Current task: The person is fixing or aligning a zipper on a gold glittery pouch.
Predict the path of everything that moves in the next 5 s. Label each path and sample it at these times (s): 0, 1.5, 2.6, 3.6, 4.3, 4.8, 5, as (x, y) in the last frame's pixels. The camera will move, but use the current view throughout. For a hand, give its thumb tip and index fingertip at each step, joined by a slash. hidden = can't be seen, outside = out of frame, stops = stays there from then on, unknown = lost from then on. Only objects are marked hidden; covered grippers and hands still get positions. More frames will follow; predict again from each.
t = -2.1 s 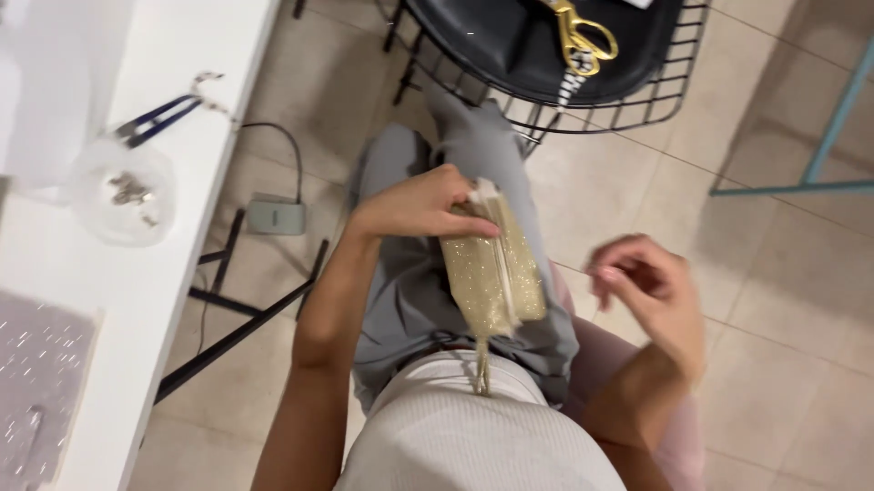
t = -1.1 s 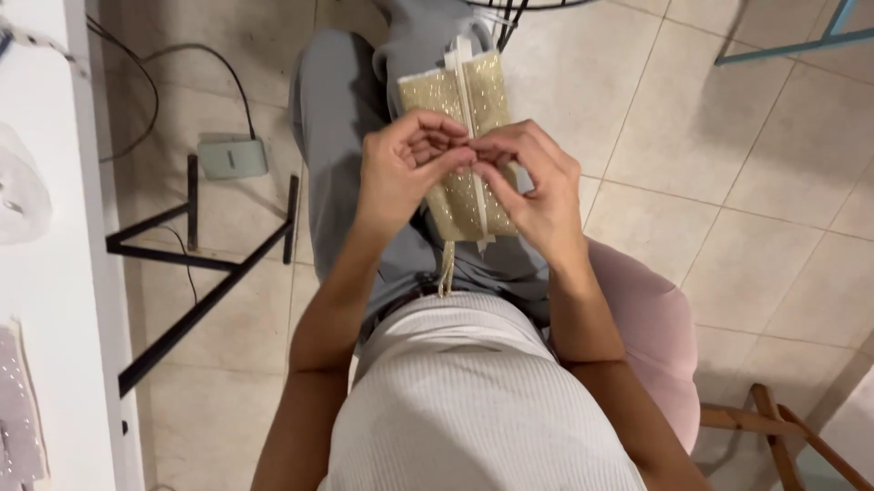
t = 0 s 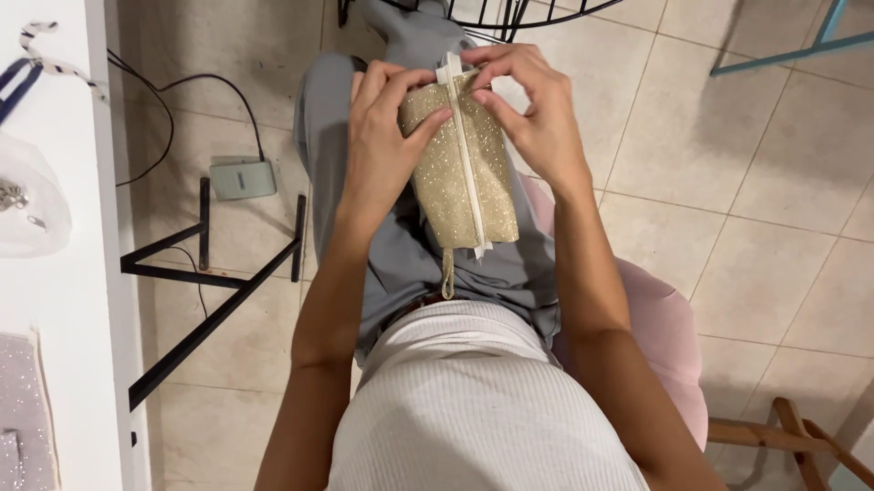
left hand: (450, 112)/(430, 79) (445, 208)/(442, 198) (437, 224)/(427, 209) (441, 74)/(439, 63) (428, 59)/(434, 71) (461, 116)/(469, 105) (453, 145)/(452, 112)
right hand: (468, 91)/(475, 88) (476, 52)/(471, 53) (479, 58)/(475, 57) (504, 32)/(500, 27) (451, 87)/(458, 83) (516, 90)/(519, 88) (500, 114)/(504, 91)

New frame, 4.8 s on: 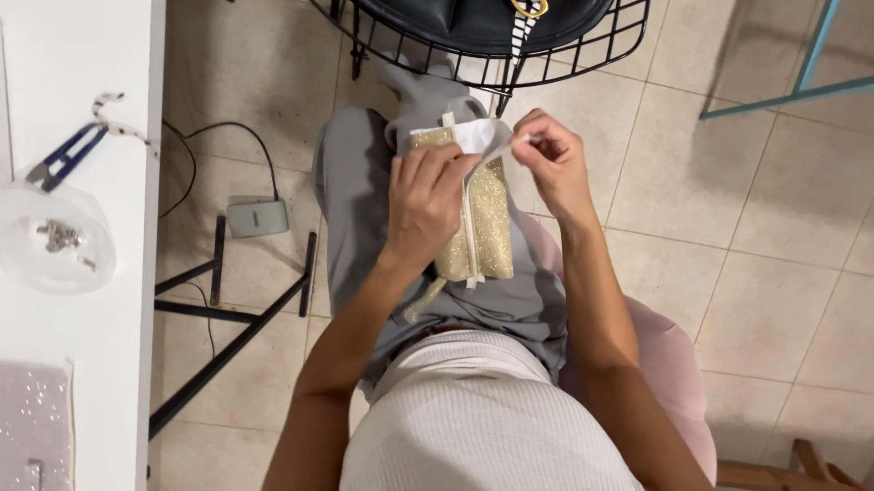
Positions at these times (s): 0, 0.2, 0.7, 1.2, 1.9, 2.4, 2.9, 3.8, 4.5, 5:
gold glittery zipper pouch: (468, 207) (470, 205) (466, 202) (468, 208) (516, 224) (508, 222) (520, 217) (487, 195) (451, 186) (451, 186)
small metal zipper slider: hidden hidden hidden hidden hidden hidden hidden hidden (501, 228) (480, 208)
left hand: (467, 167)/(474, 157) (460, 191)/(459, 163) (463, 198)/(461, 175) (471, 203)/(472, 181) (506, 225)/(519, 200) (504, 217)/(520, 199) (485, 246)/(451, 206) (448, 210)/(444, 177) (398, 236)/(371, 196) (469, 214)/(483, 216)
right hand: (515, 145)/(518, 143) (502, 165)/(505, 146) (486, 206)/(490, 211) (493, 263)/(489, 249) (503, 303)/(497, 285) (524, 293)/(516, 277) (513, 295)/(506, 281) (480, 274)/(483, 267) (498, 239)/(495, 220) (477, 223)/(476, 178)

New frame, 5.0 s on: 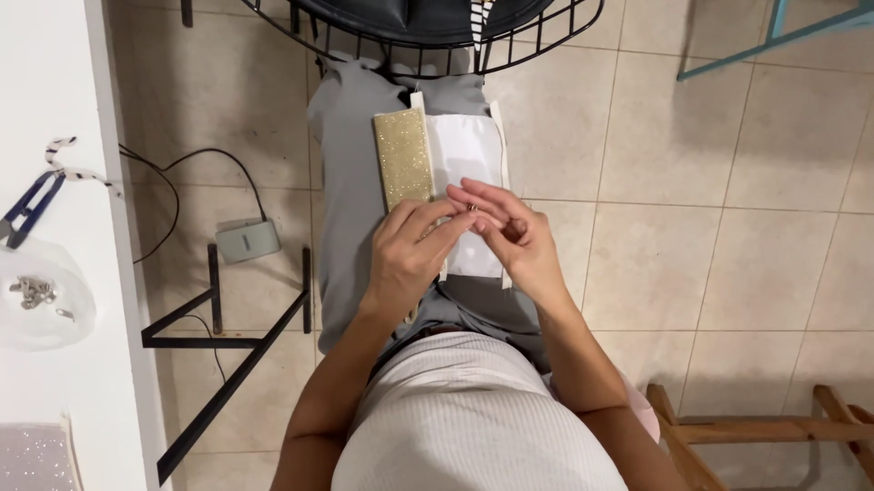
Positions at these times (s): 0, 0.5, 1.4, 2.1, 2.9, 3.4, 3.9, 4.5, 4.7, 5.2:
gold glittery zipper pouch: (444, 184) (444, 184) (444, 184) (444, 195) (429, 191) (427, 184) (437, 184) (435, 182) (425, 182) (420, 190)
small metal zipper slider: (472, 207) (462, 207) hidden (515, 178) (488, 168) (481, 164) (490, 164) (490, 158) (478, 163) (446, 176)
left hand: (462, 215)/(476, 216) (458, 205)/(458, 205) (463, 216)/(470, 206) (464, 194)/(468, 177) (385, 214)/(350, 153) (400, 239)/(357, 200) (415, 226)/(356, 187) (386, 182)/(405, 168) (389, 186)/(405, 159) (412, 195)/(414, 164)
right hand: (472, 222)/(465, 178) (462, 222)/(457, 203) (465, 216)/(470, 212) (522, 180)/(521, 181) (490, 169)/(496, 164) (487, 162)/(490, 160) (498, 160)/(498, 160) (502, 161)/(501, 160) (478, 171)/(480, 165) (454, 175)/(454, 174)

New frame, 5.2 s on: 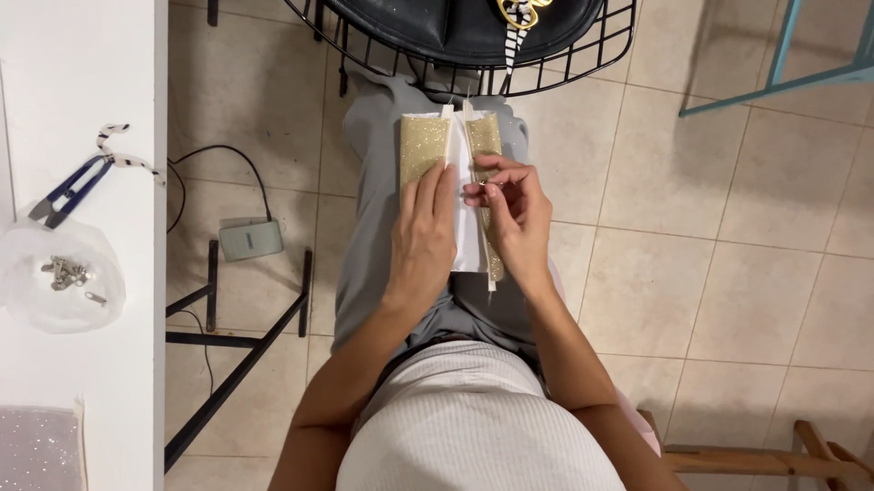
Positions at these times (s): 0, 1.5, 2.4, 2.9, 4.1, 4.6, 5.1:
small metal zipper slider: (482, 183) (475, 171) (474, 166) stops
left hand: (446, 199)/(453, 169) (442, 183)/(446, 142) (456, 179)/(443, 132) (443, 109)/(442, 88) (439, 183)/(448, 158) stops
right hand: (490, 183)/(490, 181) (479, 169)/(478, 170) (481, 169)/(478, 168) (483, 165)/(479, 164) (478, 168)/(474, 167) (487, 162)/(482, 160) (483, 160)/(480, 161)

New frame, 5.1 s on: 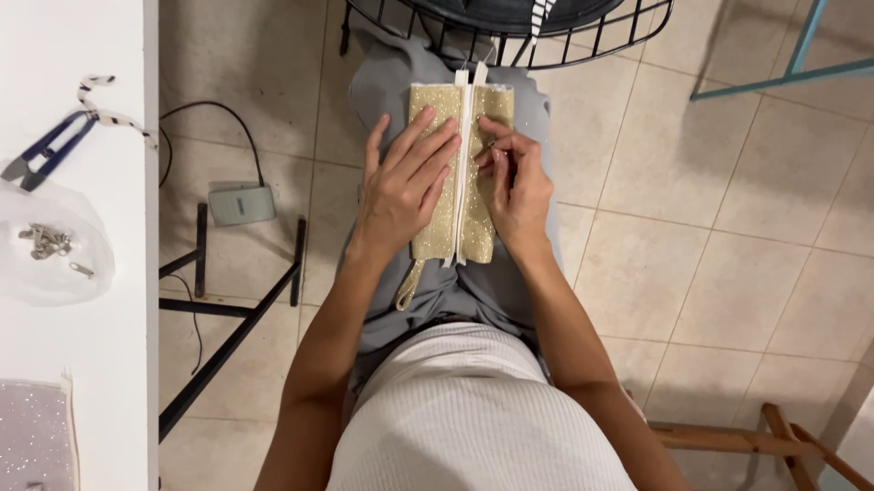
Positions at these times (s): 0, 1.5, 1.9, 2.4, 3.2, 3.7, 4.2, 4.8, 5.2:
small metal zipper slider: (492, 146) (495, 90) (495, 91) (494, 91) (488, 94) (494, 98) (485, 105) (479, 103) (478, 102)
left hand: (452, 164)/(463, 141) (490, 104)/(486, 100) (486, 100)/(484, 99) (485, 95)/(484, 98) (495, 104)/(486, 67) (496, 108)/(486, 81) (471, 113)/(481, 82) (467, 116)/(464, 112) (467, 111)/(459, 115)
right hand: (499, 146)/(495, 147) (506, 86)/(509, 86) (506, 85)/(507, 89) (506, 85)/(505, 90) (499, 89)/(499, 91) (502, 103)/(510, 79) (498, 110)/(500, 101) (484, 116)/(489, 109) (482, 119)/(484, 114)

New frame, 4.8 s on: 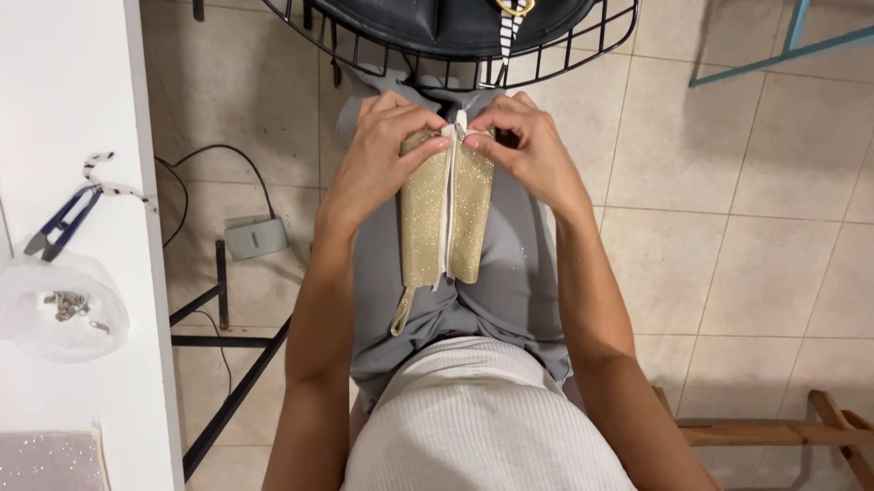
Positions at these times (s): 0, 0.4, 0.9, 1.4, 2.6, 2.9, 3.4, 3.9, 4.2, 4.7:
gold glittery zipper pouch: (447, 207) (445, 209) (440, 203) (448, 209) (455, 214) (458, 214) (455, 215) (453, 221) (503, 237) (508, 226)
small metal zipper slider: (460, 132) (460, 131) (457, 127) hidden (464, 130) (464, 131) (481, 132) (470, 136) (521, 156) (522, 148)
left hand: (448, 147)/(445, 144) (447, 143)/(441, 147) (452, 144)/(435, 143) (471, 145)/(464, 116) (451, 131)/(455, 124) (458, 144)/(455, 137) (452, 155)/(445, 144) (456, 152)/(441, 134) (497, 180)/(499, 140) (506, 160)/(506, 137)
right hand: (466, 144)/(470, 137) (464, 147)/(466, 142) (460, 138)/(464, 136) (469, 134)/(464, 127) (469, 137)/(473, 131) (471, 132)/(474, 130) (487, 131)/(487, 125) (475, 134)/(475, 126) (520, 155)/(522, 150) (519, 143)/(522, 138)

